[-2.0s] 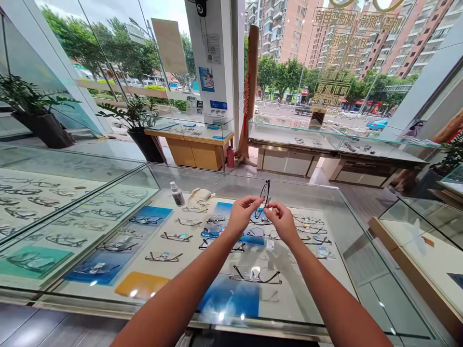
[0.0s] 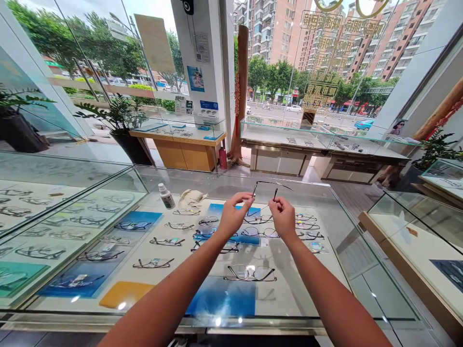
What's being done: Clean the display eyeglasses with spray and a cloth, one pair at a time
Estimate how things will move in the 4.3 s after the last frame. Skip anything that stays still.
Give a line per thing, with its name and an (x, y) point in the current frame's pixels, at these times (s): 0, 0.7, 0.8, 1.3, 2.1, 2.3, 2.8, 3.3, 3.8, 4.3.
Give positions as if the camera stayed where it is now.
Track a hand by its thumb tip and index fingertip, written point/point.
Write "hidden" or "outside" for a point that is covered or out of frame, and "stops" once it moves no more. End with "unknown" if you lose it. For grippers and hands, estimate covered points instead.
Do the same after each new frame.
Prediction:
thin dark-framed eyeglasses with tag: (258, 193) (247, 192) (248, 192) (261, 201) (272, 196) (273, 193) (271, 193) (263, 198) (257, 201) (271, 199)
small spray bottle: (166, 197) (166, 197) (166, 197) (166, 197) (165, 199) (165, 199) (235, 197) (244, 205) (250, 209) (252, 212)
left hand: (253, 199)/(253, 202) (247, 194)/(247, 196) (249, 195)/(250, 198) (260, 206)/(261, 207) (177, 193)/(160, 189) (173, 193)/(170, 189) (230, 181)/(239, 195) (247, 194)/(249, 210) (252, 198)/(249, 212) (260, 207)/(254, 219)
right hand: (270, 201)/(270, 205) (280, 196)/(284, 197) (274, 198)/(277, 199) (261, 210)/(257, 201) (269, 205)/(266, 204) (272, 204)/(267, 203) (270, 203)/(264, 204) (264, 209)/(256, 214) (261, 211)/(253, 219) (275, 198)/(270, 205)

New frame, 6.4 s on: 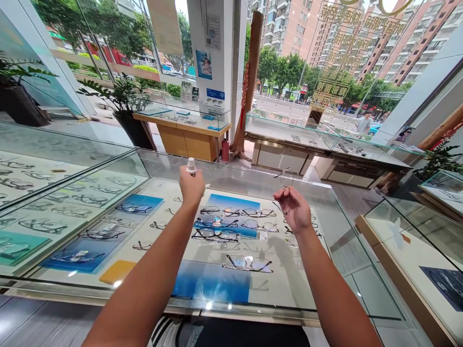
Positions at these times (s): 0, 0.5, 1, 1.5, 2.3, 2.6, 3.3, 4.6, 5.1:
thin dark-framed eyeglasses with tag: (282, 191) (286, 189) (283, 189) (283, 190) (275, 191) (274, 191) (272, 194) (258, 202) (259, 200)
beige cleaning cloth: (206, 187) (206, 187) (206, 187) (200, 186) (265, 192) (267, 194) (257, 194) (237, 202) (238, 196)
right hand: (290, 190)/(287, 196) (291, 189)/(289, 195) (290, 190)/(288, 197) (289, 192)/(288, 197) (283, 193)/(280, 200) (282, 192)/(279, 200) (279, 194)/(274, 200) (266, 210)/(254, 211) (269, 208)/(258, 210)

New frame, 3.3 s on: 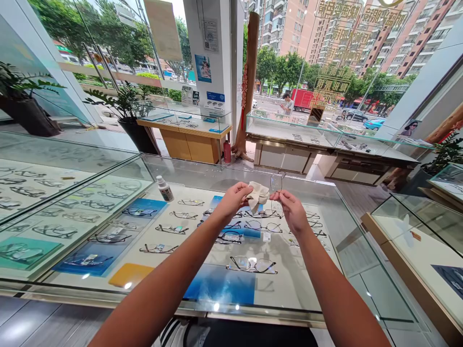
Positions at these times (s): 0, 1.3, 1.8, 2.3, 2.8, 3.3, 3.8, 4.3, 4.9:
thin dark-framed eyeglasses with tag: (273, 194) (260, 202) (261, 201) (257, 205) (253, 211) (266, 198) (273, 197) stops
beige cleaning cloth: (258, 195) (238, 204) (239, 197) (241, 210) (240, 216) (259, 204) (258, 199) (252, 200) (250, 200)
left hand: (256, 188)/(249, 192) (247, 198)/(245, 200) (246, 196)/(249, 196) (247, 208)/(247, 206) (251, 217)/(243, 218) (261, 208)/(259, 205) (254, 190)/(258, 191) (251, 188)/(250, 192) (253, 200)/(255, 186)
right hand: (280, 194)/(276, 201) (268, 211)/(256, 212) (271, 208)/(260, 211) (267, 212)/(258, 214) (266, 214)/(256, 217) (269, 199)/(267, 202) (276, 193)/(275, 200) stops

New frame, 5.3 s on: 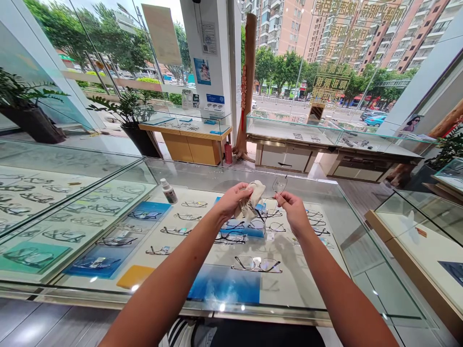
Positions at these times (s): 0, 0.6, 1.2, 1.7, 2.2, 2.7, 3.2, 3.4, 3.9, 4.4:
thin dark-framed eyeglasses with tag: (273, 197) (274, 196) (272, 196) (273, 196) (272, 196) (272, 196) (271, 195) (276, 195) (267, 206) (264, 210)
beige cleaning cloth: (252, 199) (259, 210) (264, 218) (266, 217) (264, 215) (264, 215) (262, 214) (261, 210) (257, 205) (255, 211)
left hand: (256, 189)/(252, 190) (264, 199)/(263, 198) (274, 213)/(273, 214) (276, 214)/(277, 210) (275, 204)/(271, 210) (275, 206)/(264, 214) (273, 206)/(265, 212) (266, 196)/(265, 204) (258, 190)/(264, 198) (264, 200)/(268, 201)
right hand: (276, 194)/(274, 199) (274, 196)/(273, 201) (274, 197)/(272, 201) (274, 196)/(273, 201) (272, 197)/(271, 201) (272, 197)/(273, 200) (271, 198)/(272, 199) (276, 194)/(276, 197) (269, 204)/(267, 210) (267, 207)/(267, 213)

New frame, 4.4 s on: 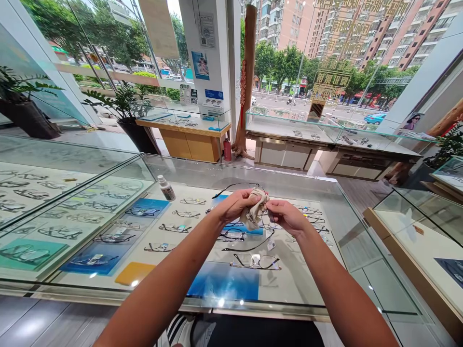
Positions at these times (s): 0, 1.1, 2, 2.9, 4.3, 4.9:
thin dark-framed eyeglasses with tag: (263, 208) (263, 209) (265, 205) (278, 191) (260, 194) (259, 199)
beige cleaning cloth: (254, 208) (254, 210) (257, 203) (226, 197) (250, 199) (251, 199)
left hand: (263, 198)/(267, 199) (264, 200)/(260, 201) (257, 187)/(264, 192) (232, 174)/(237, 186) (250, 182)/(254, 185) (253, 182)/(258, 187)
right hand: (266, 205)/(266, 211) (267, 206)/(267, 212) (271, 200)/(269, 205) (284, 196)/(281, 196) (256, 197)/(257, 202) (256, 202)/(255, 205)

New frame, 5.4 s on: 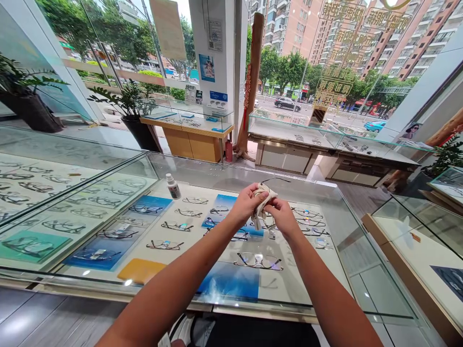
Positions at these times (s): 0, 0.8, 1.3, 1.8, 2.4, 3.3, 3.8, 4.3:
thin dark-framed eyeglasses with tag: (266, 204) (266, 205) (265, 205) (277, 196) (276, 197) (301, 192) (300, 192) (294, 190)
beige cleaning cloth: (262, 204) (260, 203) (261, 203) (246, 192) (259, 199) (265, 202) (262, 198) (221, 176)
left hand: (270, 193)/(266, 192) (262, 185)/(264, 194) (265, 189)/(265, 195) (244, 172)/(248, 176) (258, 182)/(260, 184) (257, 191)/(252, 199) (248, 190)/(250, 199) (217, 166)/(217, 163)
right hand: (261, 206)/(259, 207) (259, 207)/(258, 205) (260, 206)/(259, 205) (273, 196)/(273, 198) (271, 199)/(271, 199) (305, 186)/(304, 184) (303, 184)/(303, 185) (293, 188)/(292, 189)

